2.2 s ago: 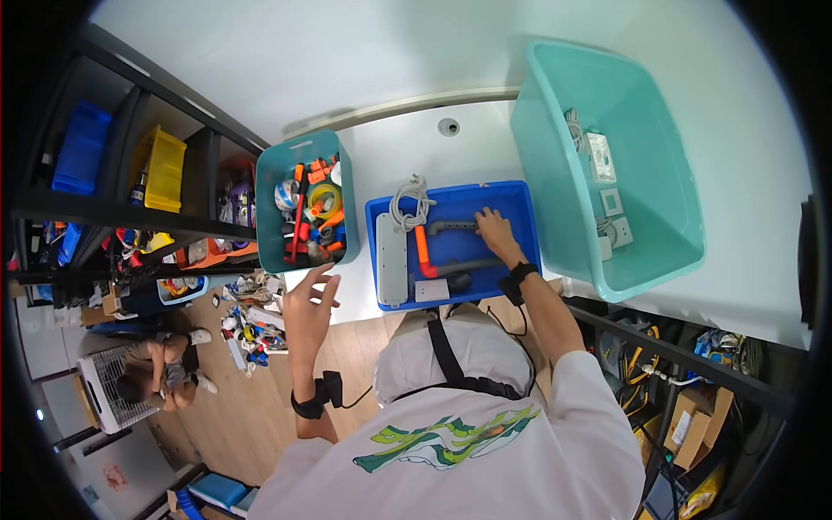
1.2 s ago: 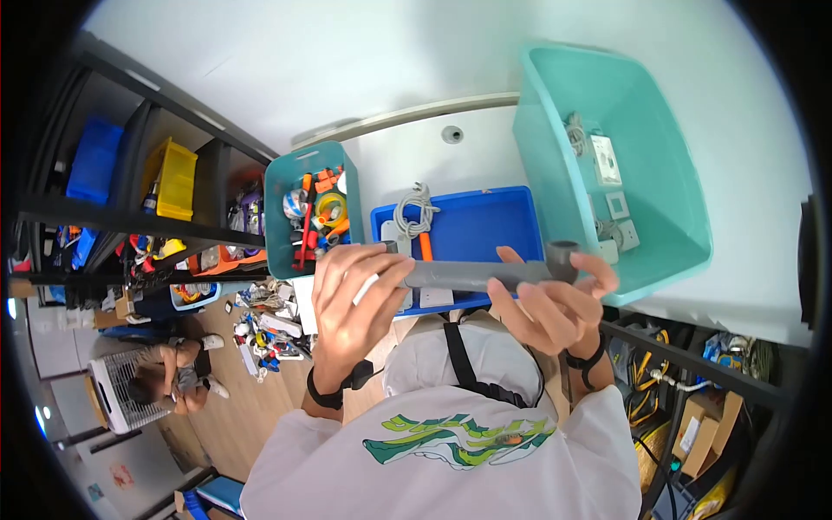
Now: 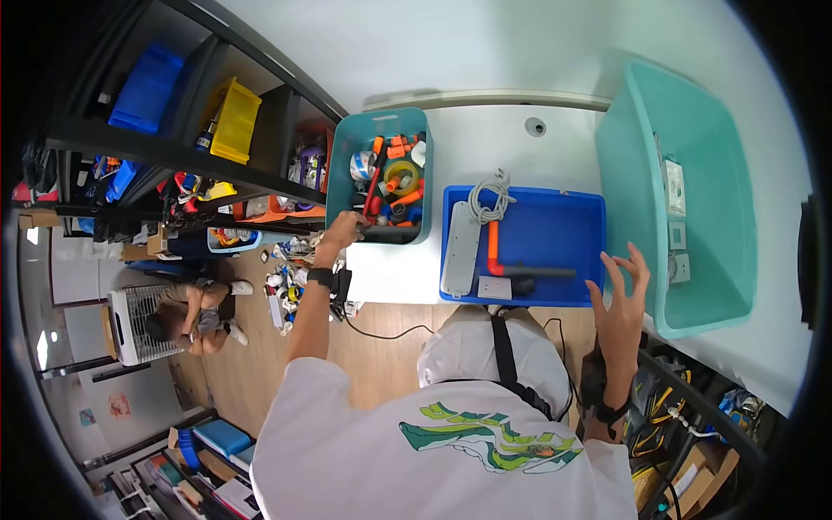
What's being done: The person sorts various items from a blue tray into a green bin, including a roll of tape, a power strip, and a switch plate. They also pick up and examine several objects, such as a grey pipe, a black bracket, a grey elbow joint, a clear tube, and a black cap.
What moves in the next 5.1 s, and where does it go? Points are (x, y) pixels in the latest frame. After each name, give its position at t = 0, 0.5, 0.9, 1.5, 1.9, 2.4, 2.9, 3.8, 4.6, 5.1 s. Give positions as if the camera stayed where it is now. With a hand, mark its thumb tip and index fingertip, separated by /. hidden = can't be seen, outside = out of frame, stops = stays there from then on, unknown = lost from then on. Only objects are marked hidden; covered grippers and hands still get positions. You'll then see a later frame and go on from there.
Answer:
grey pipe with grey elbow end: (387, 234) (394, 196) stops
L-shaped grey and orange pipe assembly: (512, 270) (512, 270) (512, 270) (518, 269) (540, 275) (530, 275) (543, 259) (342, 171) (382, 168) (397, 164)
left hand: (358, 236)/(368, 223) (360, 220)/(355, 207) (370, 216)/(363, 207) (427, 236)/(423, 220) (475, 273)/(471, 252) (496, 245)/(486, 228) (472, 252)/(463, 218) (335, 135)/(342, 115) (372, 170)/(381, 159) (393, 160)/(403, 155)
right hand: (595, 284)/(605, 255) (579, 283)/(588, 255) (569, 276)/(575, 254) (560, 276)/(554, 264) (573, 286)/(573, 273) (574, 298)/(580, 280) (607, 281)/(606, 265) (564, 283)/(569, 259) (556, 279)/(563, 258) (556, 282)/(562, 263)

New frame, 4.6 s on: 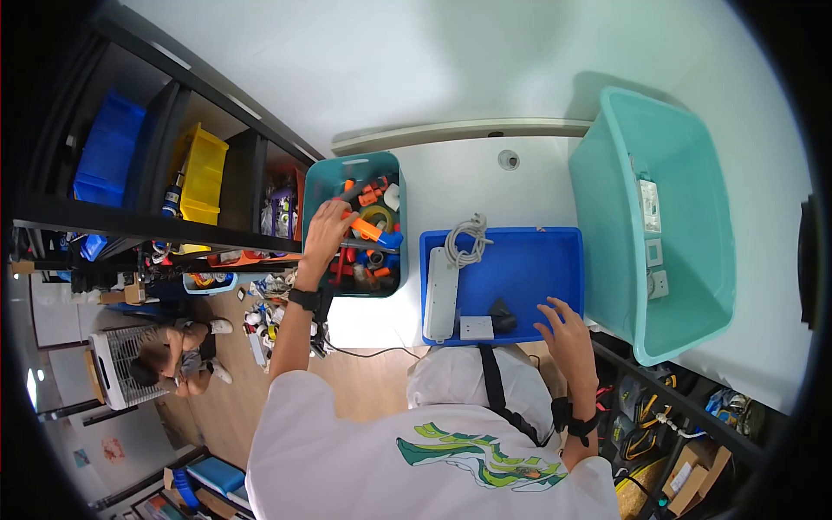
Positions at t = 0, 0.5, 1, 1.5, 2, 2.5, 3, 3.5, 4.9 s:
L-shaped grey and orange pipe assembly: (358, 225) (372, 216) (373, 186) stops
white power strip with coiled cord: (441, 294) (441, 294) (441, 294) (441, 294) (441, 294) (442, 292) (468, 291) (420, 287) (567, 281)
left hand: (346, 225)/(355, 212) (368, 211)/(377, 205) (375, 208)/(371, 179) (385, 239)/(382, 224) (423, 320)/(419, 305) (434, 334)/(427, 321) (395, 302)/(440, 314) (453, 358)/(402, 275) (553, 319)/(537, 265)
right hand: (538, 326)/(544, 307) (538, 329)/(543, 310) (546, 339)/(553, 320) (537, 313)/(545, 286) (469, 251)/(477, 253) (465, 243)/(458, 248) (496, 291)/(490, 280) (516, 399)/(512, 397) (593, 370)/(622, 323)

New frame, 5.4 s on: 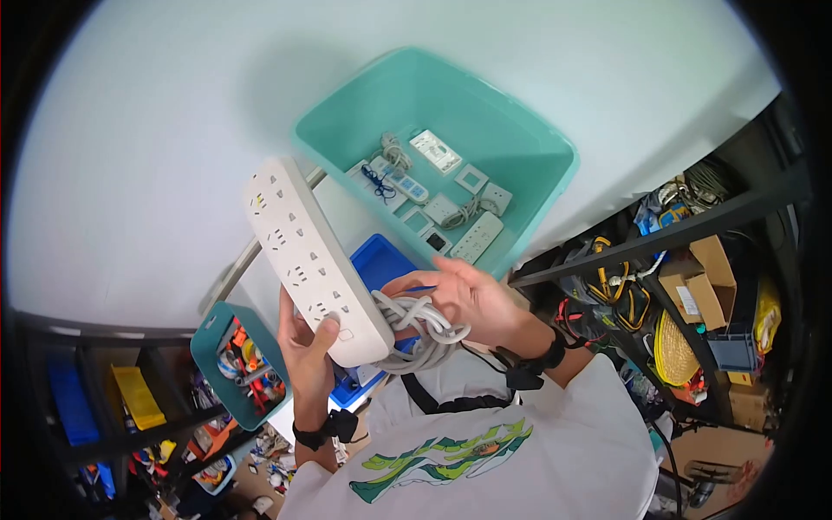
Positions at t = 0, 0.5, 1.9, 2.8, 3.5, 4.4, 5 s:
white power strip with coiled cord: (316, 260) (385, 188) (432, 200) (433, 207) stops
left hand: (335, 315)/(300, 269) (357, 274)/(334, 213) (314, 348)/(303, 336) (307, 358)/(298, 346) (326, 368)/(315, 361) (342, 376)/(333, 370) (362, 370)/(351, 367)
right hand: (435, 259)/(382, 282) (417, 272)/(412, 191) (446, 204)/(430, 201) (446, 177)/(450, 174) (415, 186)/(390, 160) (387, 364)/(366, 355) (377, 377)/(360, 354)

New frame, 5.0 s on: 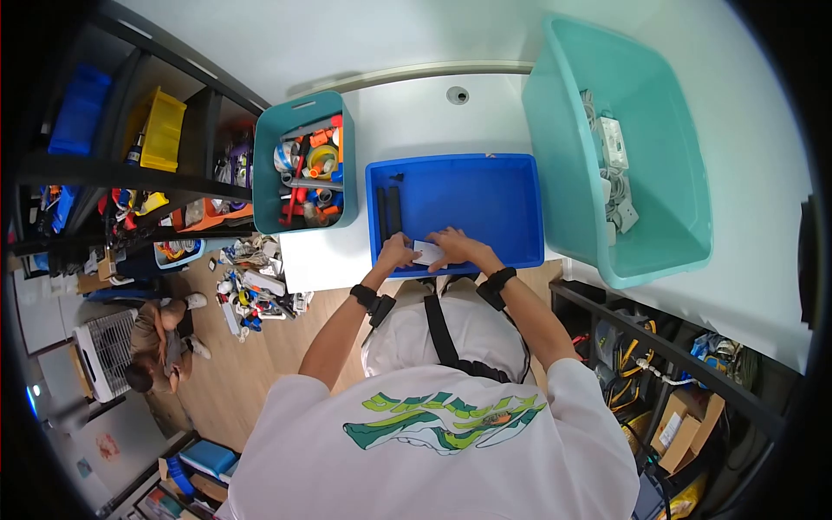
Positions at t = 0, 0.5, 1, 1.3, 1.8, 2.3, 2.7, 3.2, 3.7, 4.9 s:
white square socket plate: (426, 252) (415, 191) (451, 232) (472, 265) (502, 225) (696, 141) (637, 172) (584, 235) (565, 234) hidden
left hand: (420, 255)/(409, 244) (404, 231)/(408, 212) (413, 291)/(433, 279) (419, 325)/(303, 250) (413, 259)/(392, 196) (460, 195)/(454, 162) (455, 185)/(433, 145) (433, 209)/(411, 178) (441, 221)/(422, 191) (381, 190)/(381, 160)
right hand: (431, 272)/(428, 239) (448, 202)/(445, 185) (485, 226)/(482, 222) (502, 238)/(506, 213) (554, 239)/(558, 200) (721, 149)/(726, 142) (650, 168)/(651, 161) (594, 227)/(587, 218) (573, 228)/(566, 219) (588, 238)/(589, 183)

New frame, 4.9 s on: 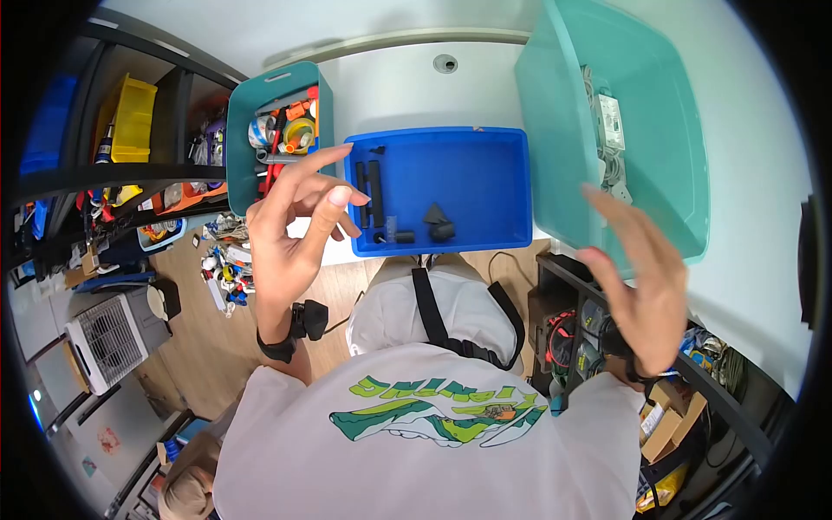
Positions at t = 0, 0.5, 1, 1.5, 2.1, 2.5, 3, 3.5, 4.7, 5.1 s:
dark grey elbow joint: (442, 231) (438, 232) (435, 213) (390, 214) (382, 230) (395, 242) (314, 192) (294, 177) (300, 173) (300, 173)
grey triangular plastic piece: (434, 214) (434, 214) (434, 214) (434, 214) (434, 214) (434, 214) (434, 214) (434, 214) (437, 209) (426, 171)
left hand: (343, 188)/(344, 152) (323, 213)/(323, 182) (311, 213)/(309, 187) (388, 259)/(382, 192) (311, 220)/(366, 216) (344, 244)/(377, 234) (304, 206)/(298, 192) (291, 191)/(291, 168) (279, 209)/(272, 188) (317, 212)/(309, 180)
right hand: (584, 249)/(592, 190) (444, 240)/(446, 222) (442, 219)/(443, 205) (411, 195)/(391, 184) (397, 284)/(388, 180) (411, 275)/(397, 217) (442, 267)/(427, 204) (478, 255)/(479, 206) (438, 222)/(446, 199) (426, 189)/(426, 168)

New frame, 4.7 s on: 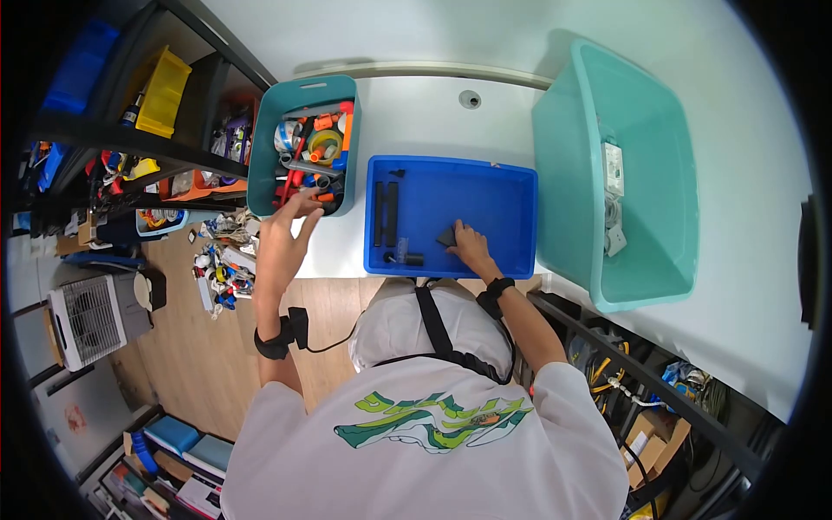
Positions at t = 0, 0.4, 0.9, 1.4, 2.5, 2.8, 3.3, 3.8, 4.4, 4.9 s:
grey triangular plastic piece: (447, 237) (451, 197) (461, 245) (452, 239) (287, 189) (275, 185) (278, 181) stops
left hand: (316, 211)/(311, 189) (363, 217)/(360, 186) (439, 278)/(444, 235) (426, 264)/(423, 237) (270, 185)/(272, 184) (263, 178)/(262, 177) (268, 182)/(272, 172) (262, 183)/(259, 173) (388, 203)/(379, 200) (402, 211)/(389, 200)
right hand: (447, 249)/(457, 228) (450, 214)/(452, 195) (492, 253)/(475, 217) (484, 264)/(479, 229) (437, 244)/(435, 192) (456, 239)/(461, 192) (466, 242)/(473, 197) (458, 226)/(465, 188) (489, 245)/(501, 208) (514, 266)/(525, 232)

